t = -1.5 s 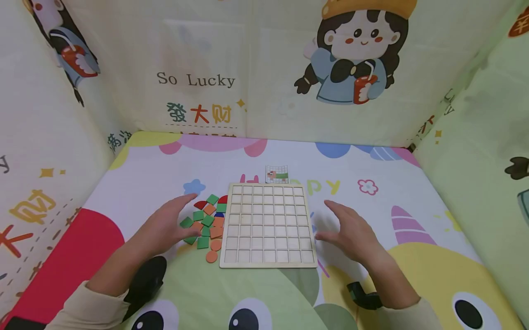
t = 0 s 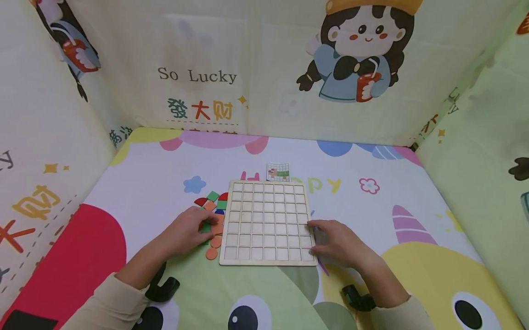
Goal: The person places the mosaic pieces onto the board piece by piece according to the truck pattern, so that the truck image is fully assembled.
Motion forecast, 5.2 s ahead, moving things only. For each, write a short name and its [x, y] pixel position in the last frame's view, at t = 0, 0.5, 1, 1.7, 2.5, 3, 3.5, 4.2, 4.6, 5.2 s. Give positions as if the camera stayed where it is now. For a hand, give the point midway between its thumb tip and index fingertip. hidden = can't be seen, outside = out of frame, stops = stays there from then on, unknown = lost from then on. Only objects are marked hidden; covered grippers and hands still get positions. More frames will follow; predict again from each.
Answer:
orange square tile: [217, 229] [218, 228] [225, 226] [234, 227] stops
left hand: [214, 231] [215, 228] [223, 226] [232, 228] [233, 229] [232, 225] [221, 226] [216, 230] stops

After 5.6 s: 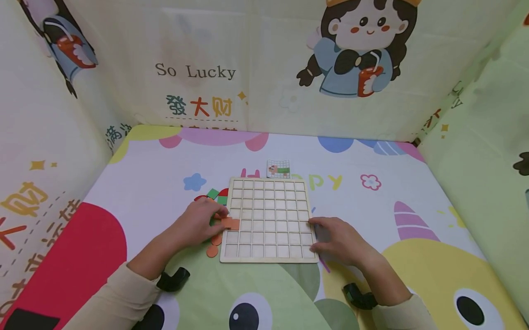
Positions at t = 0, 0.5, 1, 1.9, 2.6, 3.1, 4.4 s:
orange square tile: [226, 223] [237, 225] [241, 225] [246, 225] stops
left hand: [223, 225] [236, 226] [239, 226] [244, 225] [244, 226] [236, 218] [217, 216]

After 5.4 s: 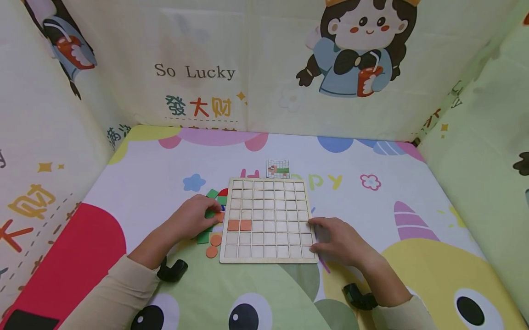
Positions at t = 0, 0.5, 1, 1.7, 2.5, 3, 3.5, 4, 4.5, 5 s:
orange square tile: [219, 217] [219, 217] [223, 215] [238, 221] [252, 224] [257, 224] stops
left hand: [219, 219] [219, 219] [222, 217] [238, 224] [254, 226] [259, 227] [260, 228] [260, 228] [248, 223] [224, 215]

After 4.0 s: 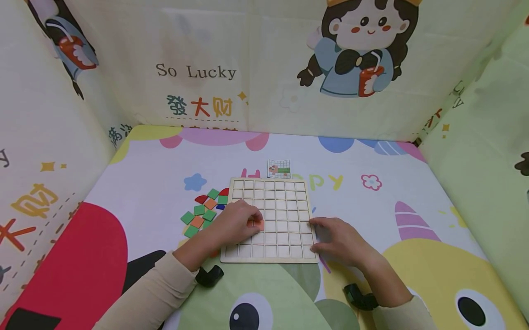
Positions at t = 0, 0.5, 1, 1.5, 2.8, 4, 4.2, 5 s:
left hand: [261, 228] [248, 222] [225, 214] [211, 208] [209, 205] stops

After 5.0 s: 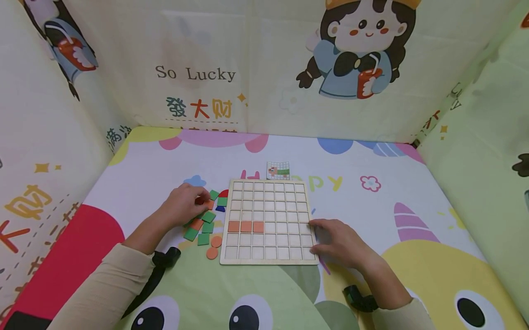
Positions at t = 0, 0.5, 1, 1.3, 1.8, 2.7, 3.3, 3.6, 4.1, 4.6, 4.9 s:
orange square tile: [209, 205] [209, 204] [217, 204] [227, 205] [241, 208] [256, 214] stops
left hand: [207, 206] [208, 206] [217, 205] [227, 206] [242, 209] [259, 214] [260, 215] [260, 215] [244, 207] [217, 207] [204, 214]

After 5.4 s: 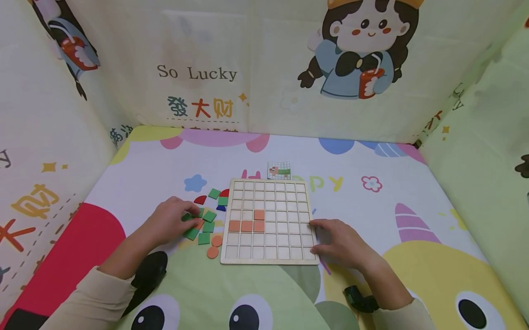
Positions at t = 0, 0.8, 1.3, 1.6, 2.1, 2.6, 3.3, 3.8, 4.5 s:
orange square tile: [199, 225] [198, 224] [197, 223] [197, 224] [198, 221] [198, 221] [200, 220] [213, 211] [242, 203]
left hand: [197, 222] [196, 225] [194, 224] [195, 225] [195, 223] [195, 223] [196, 223] [210, 215] [240, 205]

